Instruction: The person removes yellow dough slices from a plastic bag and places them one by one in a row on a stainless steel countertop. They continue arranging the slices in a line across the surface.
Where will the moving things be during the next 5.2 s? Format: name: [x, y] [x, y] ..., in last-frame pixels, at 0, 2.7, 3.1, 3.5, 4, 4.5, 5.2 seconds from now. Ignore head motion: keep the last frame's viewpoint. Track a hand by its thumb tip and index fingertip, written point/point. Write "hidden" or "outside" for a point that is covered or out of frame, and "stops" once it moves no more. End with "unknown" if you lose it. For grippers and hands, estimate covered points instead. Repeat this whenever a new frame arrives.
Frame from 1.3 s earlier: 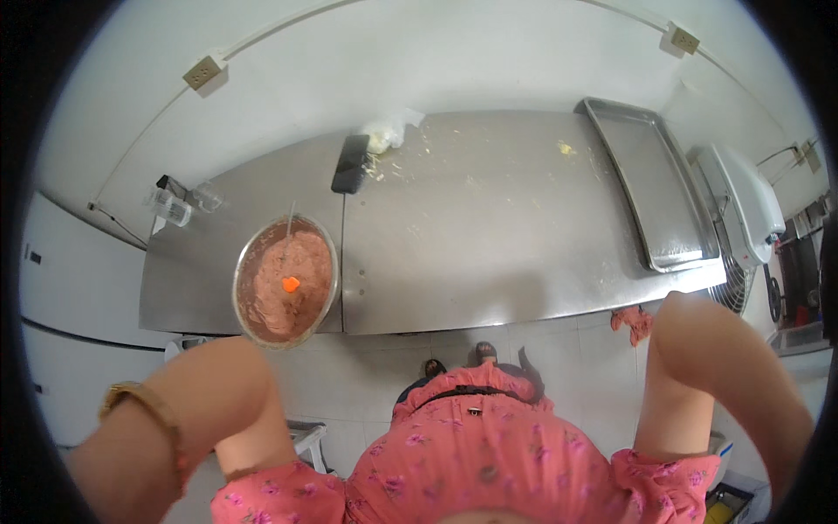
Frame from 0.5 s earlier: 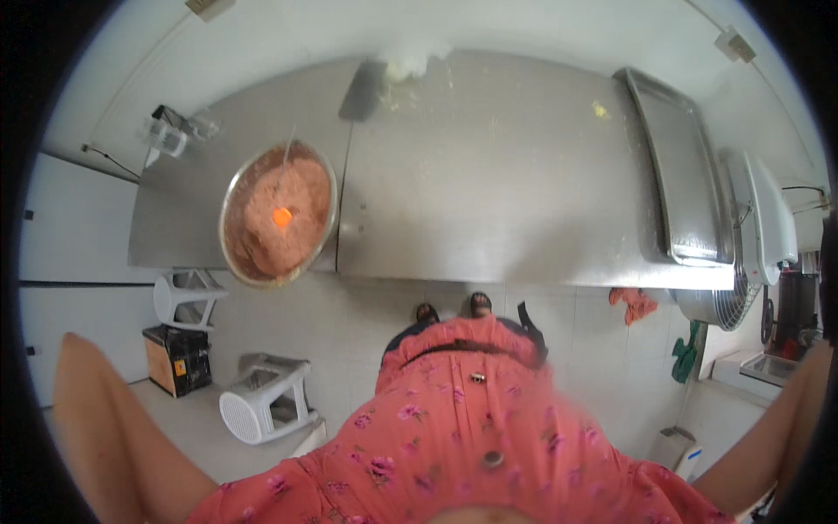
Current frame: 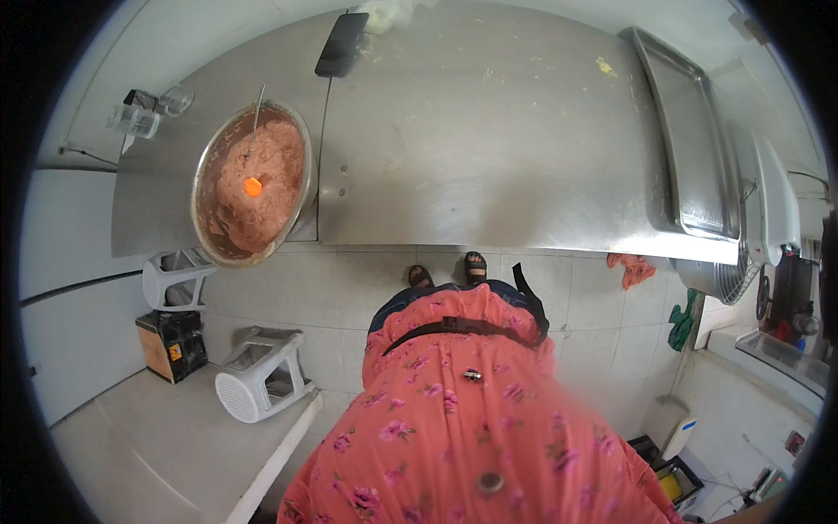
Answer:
black smartphone: [342, 45] [342, 45] [342, 45] [342, 45] [348, 41] [306, 50] [296, 57]
left hand: [287, 429]/[221, 404] [75, 265]/[47, 193] [134, 272]/[101, 244] [405, 110]/[377, 89] [363, 66]/[321, 51] [322, 67]/[289, 64] [327, 44]/[294, 44]

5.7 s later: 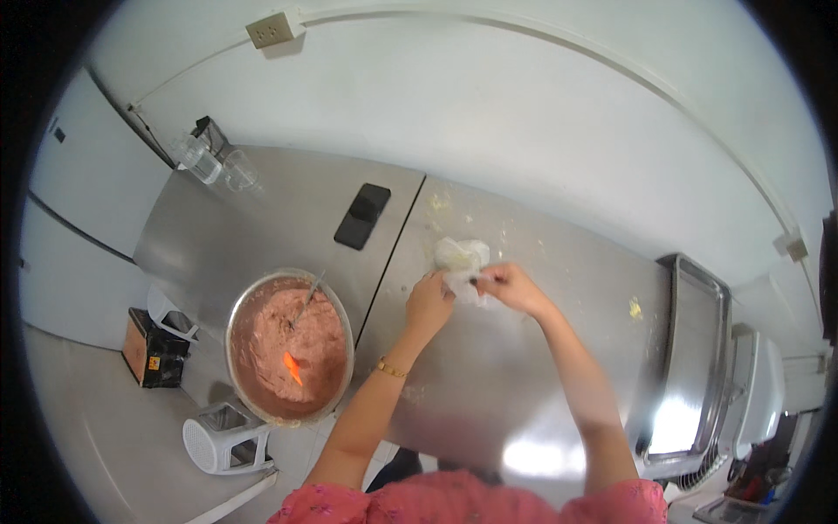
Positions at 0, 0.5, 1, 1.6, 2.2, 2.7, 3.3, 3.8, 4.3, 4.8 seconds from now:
translucent white plastic bag: [462, 266] [468, 387] [494, 379] [477, 395] [469, 408] [430, 394] [482, 463] outside outside outside
left hand: [451, 295]/[448, 281] [439, 402]/[449, 394] [484, 346]/[481, 342] [449, 337]/[458, 325] [439, 412]/[446, 403] [401, 403]/[412, 381] [479, 436]/[484, 413] [522, 506]/[541, 478] outside outside
right hand: [476, 284]/[481, 290] outside outside [476, 402]/[477, 378] [442, 357]/[443, 344] [433, 353]/[439, 338] [476, 431]/[488, 411] [515, 517]/[537, 502] outside outside

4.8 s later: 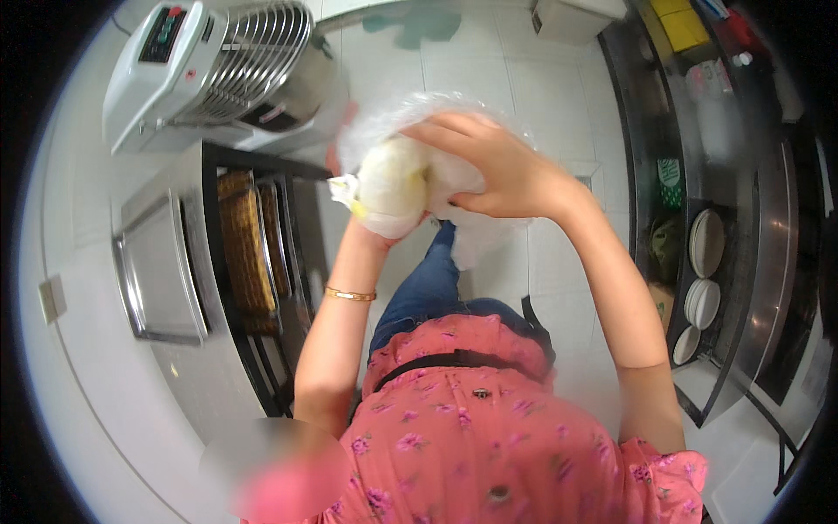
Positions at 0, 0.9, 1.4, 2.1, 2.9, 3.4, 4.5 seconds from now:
translucent white plastic bag: [426, 168] outside outside outside outside outside outside
left hand: [418, 173]/[423, 151] outside outside outside outside outside outside
right hand: [459, 179]/[411, 133] outside outside outside outside outside outside

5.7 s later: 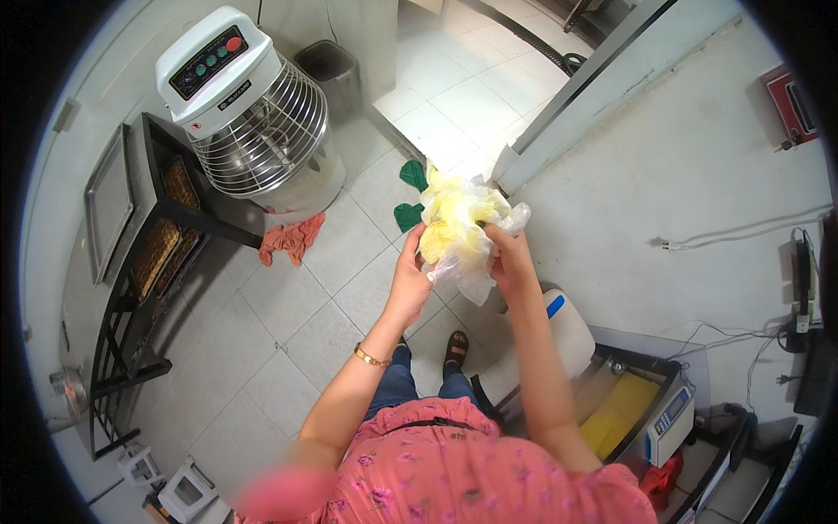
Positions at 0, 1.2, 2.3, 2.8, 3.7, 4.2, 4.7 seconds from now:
translucent white plastic bag: [469, 229] [469, 210] [513, 326] [562, 406] [580, 337] [534, 321] [556, 334]
stack of yellow dough slices: [435, 242] [441, 239] [253, 314] [234, 325] [251, 281] [226, 285] [255, 238]
beige trash bin lid with blue strip: [567, 335] [567, 335] [562, 331] [615, 375] [621, 395] stops
left hand: [450, 255]/[430, 220] [433, 231]/[444, 222] [246, 332]/[252, 312] [226, 344]/[233, 324] [238, 303]/[249, 282] [217, 306]/[226, 286] [239, 258]/[255, 240]
right hand: [484, 230]/[481, 206] [474, 227]/[481, 198] [509, 327]/[509, 315] [554, 394]/[556, 395] [584, 354]/[595, 342] [531, 338]/[537, 325] [572, 343]/[573, 336]

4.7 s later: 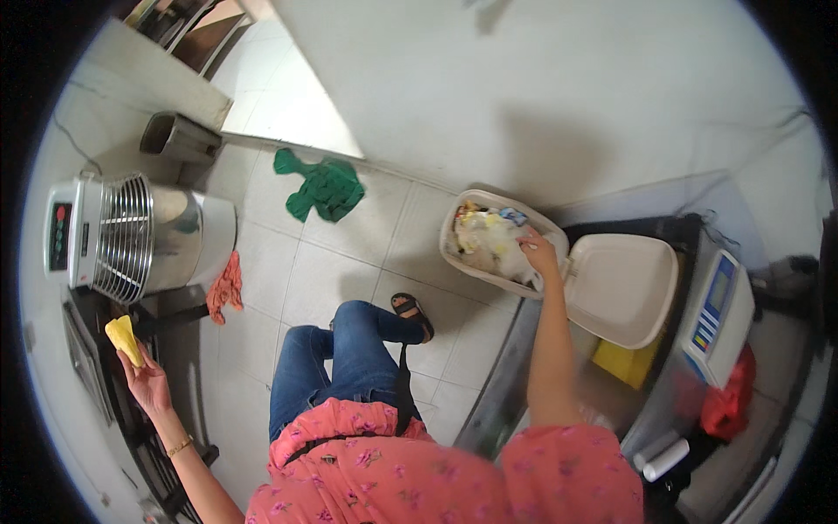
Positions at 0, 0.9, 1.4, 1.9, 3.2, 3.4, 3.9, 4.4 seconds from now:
stack of yellow dough slices: [124, 339] [171, 482] outside outside [159, 473] [155, 469] [161, 470] [171, 480]
beige trash bin lid with blue strip: [622, 288] [600, 270] hidden hidden hidden hidden hidden hidden
left hand: [123, 360]/[125, 341] [168, 490]/[168, 477] outside outside [159, 477]/[157, 471] [156, 471]/[155, 465] [160, 473]/[160, 467] [170, 483]/[170, 476]
right hand: [525, 244]/[524, 234] [620, 248]/[636, 237] [82, 438]/[87, 447] outside/[193, 523] [154, 470]/[153, 468] [148, 466]/[147, 465] [124, 447]/[123, 445] [132, 433]/[129, 434]

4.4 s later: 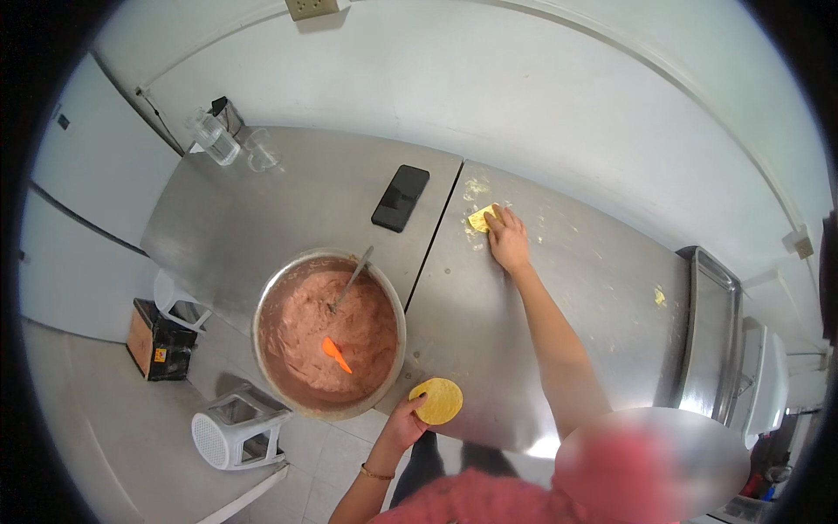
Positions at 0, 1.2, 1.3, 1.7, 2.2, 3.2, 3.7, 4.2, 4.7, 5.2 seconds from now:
stack of yellow dough slices: [436, 401] [444, 404] [444, 404] [446, 401] [440, 403] [448, 372] [468, 379] [455, 382] [458, 377] [457, 375]
round yellow dough slice: [483, 219] [501, 207] [500, 203] [501, 208] [498, 202] [488, 190] stops
round yellow dough slice: hidden hidden hidden hidden hidden hidden hidden hidden [459, 382] [491, 355]
left hand: [423, 395]/[435, 383] [428, 396]/[443, 383] [428, 397]/[443, 384] [428, 392]/[447, 381] [413, 390]/[438, 384] [421, 360]/[452, 356] [443, 364]/[475, 365] [431, 367]/[461, 368] [441, 365]/[468, 361] [453, 373]/[462, 356]
right hand: [493, 231]/[488, 214] [514, 213]/[518, 202] [498, 219]/[496, 201] [504, 227]/[489, 207] [503, 222]/[485, 202] [454, 396]/[456, 376] [468, 403]/[469, 395] [462, 402]/[461, 394] [470, 384]/[469, 379] [516, 354]/[501, 346]

